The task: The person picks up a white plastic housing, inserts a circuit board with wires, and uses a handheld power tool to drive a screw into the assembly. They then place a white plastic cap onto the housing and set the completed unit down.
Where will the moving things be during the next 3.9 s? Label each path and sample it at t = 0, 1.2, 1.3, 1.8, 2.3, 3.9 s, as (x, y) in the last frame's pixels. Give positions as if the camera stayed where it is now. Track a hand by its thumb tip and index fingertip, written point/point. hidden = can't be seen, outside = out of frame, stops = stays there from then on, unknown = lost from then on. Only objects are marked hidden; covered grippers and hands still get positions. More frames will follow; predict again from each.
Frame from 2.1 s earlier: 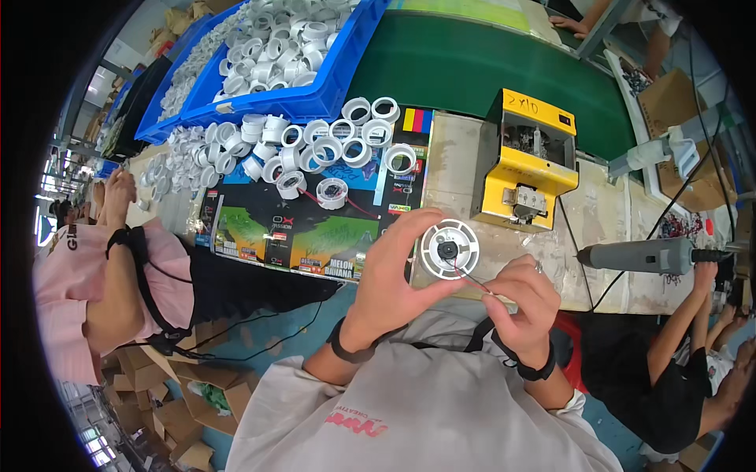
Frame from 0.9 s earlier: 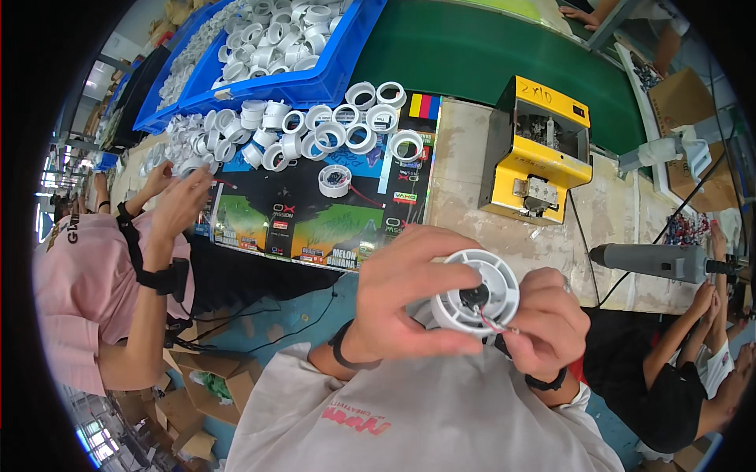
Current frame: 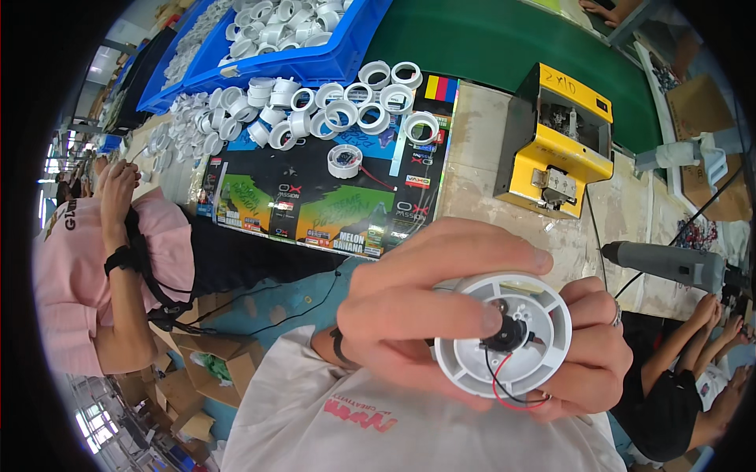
white round plastic housing with wires: (502, 336) (666, 285) (655, 273) (653, 265) (653, 265) hidden
white round plastic housing with wires: (344, 160) (344, 160) (344, 160) (344, 160) (344, 160) (406, 215)
left hand: (503, 406)/(477, 310) (430, 249)/(441, 209) (440, 254)/(454, 219) (445, 253)/(456, 226) (411, 232)/(413, 229) (416, 225)/(398, 185)
right hand: (489, 379)/(520, 368) (659, 279)/(669, 276) (650, 271)/(664, 267) (651, 266)/(664, 263) (633, 296)/(635, 296) (665, 283)/(683, 278)

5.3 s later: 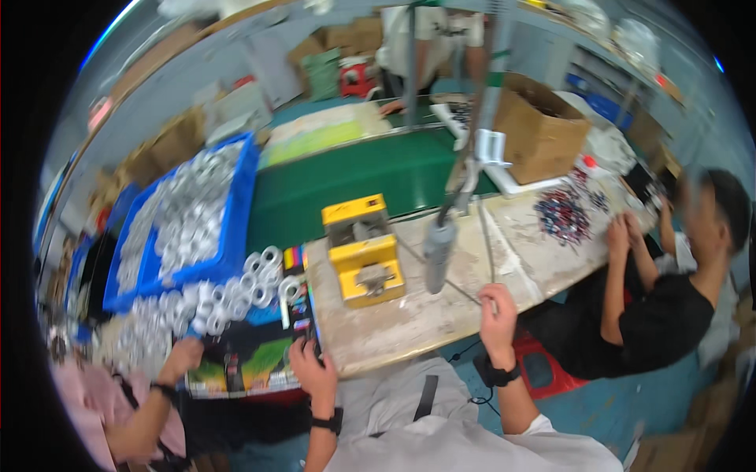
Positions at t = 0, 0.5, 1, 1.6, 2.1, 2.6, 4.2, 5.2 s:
left hand: (322, 355)/(312, 343) (324, 356)/(314, 346) (331, 354)/(323, 346) (334, 405)/(333, 398) (324, 390)/(322, 383) (319, 397)/(318, 389) (340, 345)/(340, 339) (339, 357)/(342, 351)
right hand: (485, 298)/(483, 295) (467, 294)/(463, 291) (470, 298)/(464, 292) (499, 386)/(499, 378) (485, 360)/(483, 354) (497, 388)/(494, 383) unknown

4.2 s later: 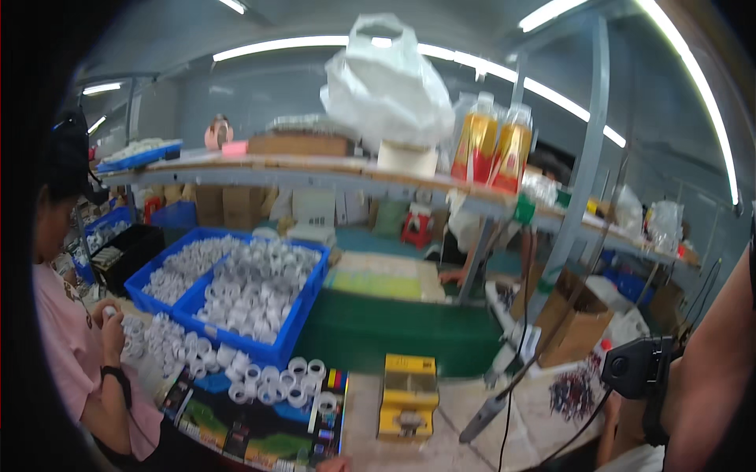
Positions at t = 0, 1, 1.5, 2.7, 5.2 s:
left hand: (348, 462)/(350, 457) (342, 471)/(346, 467) (337, 470)/(341, 467) (293, 403)/(302, 407) (356, 459)/(353, 453)

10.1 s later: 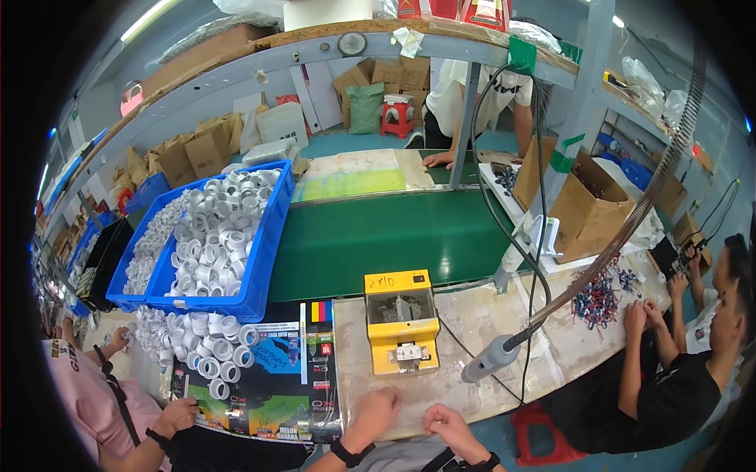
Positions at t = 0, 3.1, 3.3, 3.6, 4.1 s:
white round plastic housing with wires: hidden hidden hidden (543, 321) (430, 435)
right hand: (425, 424)/(422, 422) (503, 439)/(497, 434) (543, 350)/(544, 330) (542, 338)/(542, 312) (466, 436)/(464, 423)

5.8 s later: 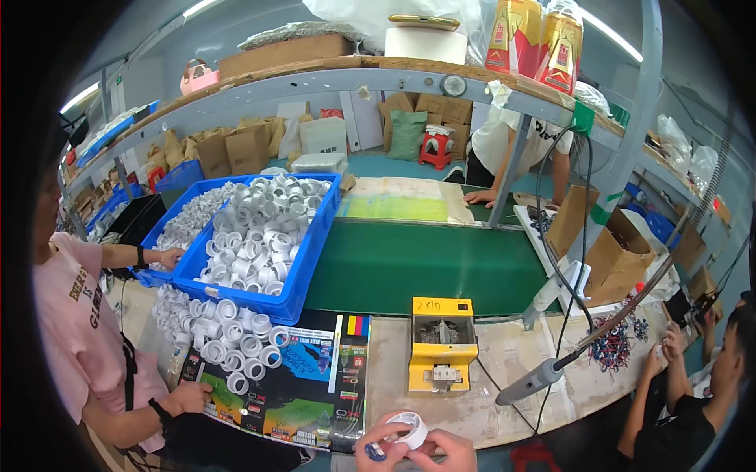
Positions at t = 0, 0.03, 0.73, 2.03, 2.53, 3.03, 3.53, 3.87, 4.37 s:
white round plastic housing with wires: (405, 431) (405, 429) (396, 442) (397, 446) (394, 463) (398, 465) (388, 455) (393, 439) (387, 441)
blue circuit board with wires: (374, 451) (372, 448) hidden (400, 447) (400, 468) (404, 467) (395, 455) (394, 439) (390, 442)
left hand: (406, 442)/(409, 429) (402, 440)/(408, 428) (412, 455)/(397, 433) (422, 465)/(397, 417) outside/(388, 447) outside/(389, 454) outside/(387, 452) (411, 461)/(377, 432) (399, 450)/(394, 444)
right hand: (409, 453)/(418, 448) (408, 451)/(417, 447) (426, 464)/(427, 440) (404, 449)/(404, 434) (414, 471)/(415, 465) outside/(410, 470) (404, 463)/(401, 445) (397, 453)/(398, 432) (399, 453)/(397, 431)

